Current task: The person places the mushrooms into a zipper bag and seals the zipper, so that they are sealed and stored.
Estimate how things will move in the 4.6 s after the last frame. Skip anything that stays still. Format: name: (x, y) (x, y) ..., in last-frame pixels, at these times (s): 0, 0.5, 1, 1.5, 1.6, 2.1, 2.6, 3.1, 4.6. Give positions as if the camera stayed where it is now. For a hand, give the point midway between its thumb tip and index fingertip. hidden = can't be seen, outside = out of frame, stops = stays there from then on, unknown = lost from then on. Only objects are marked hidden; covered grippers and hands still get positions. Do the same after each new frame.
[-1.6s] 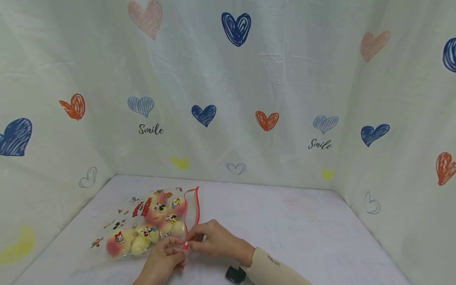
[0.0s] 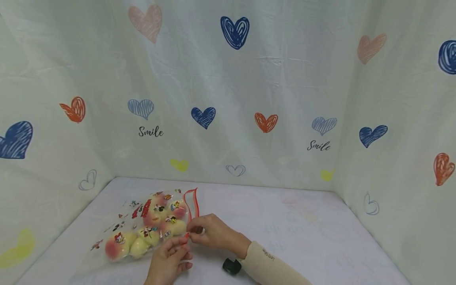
right hand: (185, 237) (184, 234) (185, 232) (186, 226) (187, 225) (188, 220) (189, 214) (191, 208) (192, 198)

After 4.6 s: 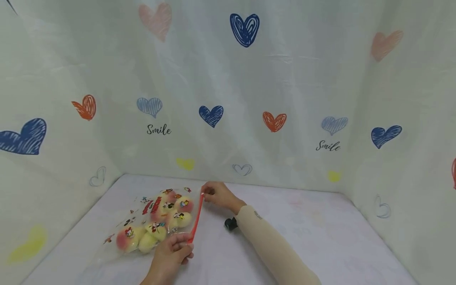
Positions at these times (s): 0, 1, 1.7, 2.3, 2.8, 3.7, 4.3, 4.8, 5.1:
clear cartoon-printed zipper bag with red seal: (156, 222) (160, 221) (160, 222) (160, 222) (160, 222) (161, 222) (163, 221) (167, 221) (173, 221)
left hand: (188, 244) (191, 247) (192, 250) (195, 254) (181, 227) (152, 215) (148, 215) (153, 217) (158, 217)
right hand: (199, 197) (207, 194) (203, 201) (201, 211) (200, 216) (198, 218) (198, 219) (201, 219) (206, 219)

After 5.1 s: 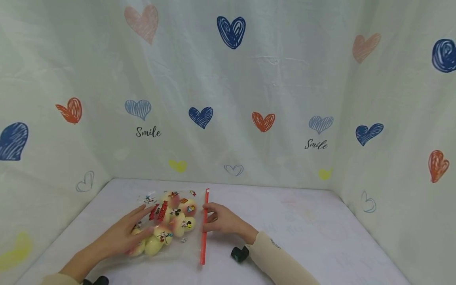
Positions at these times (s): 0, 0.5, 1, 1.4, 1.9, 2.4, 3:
clear cartoon-printed zipper bag with red seal: (165, 224) (178, 222) (190, 220) (198, 219) (203, 219) (211, 218) (213, 217)
left hand: (149, 220) (162, 220) (175, 221) (183, 220) (189, 221) unknown
right hand: (198, 220) (210, 219) (222, 216) (229, 216) (234, 216) (241, 216) (244, 216)

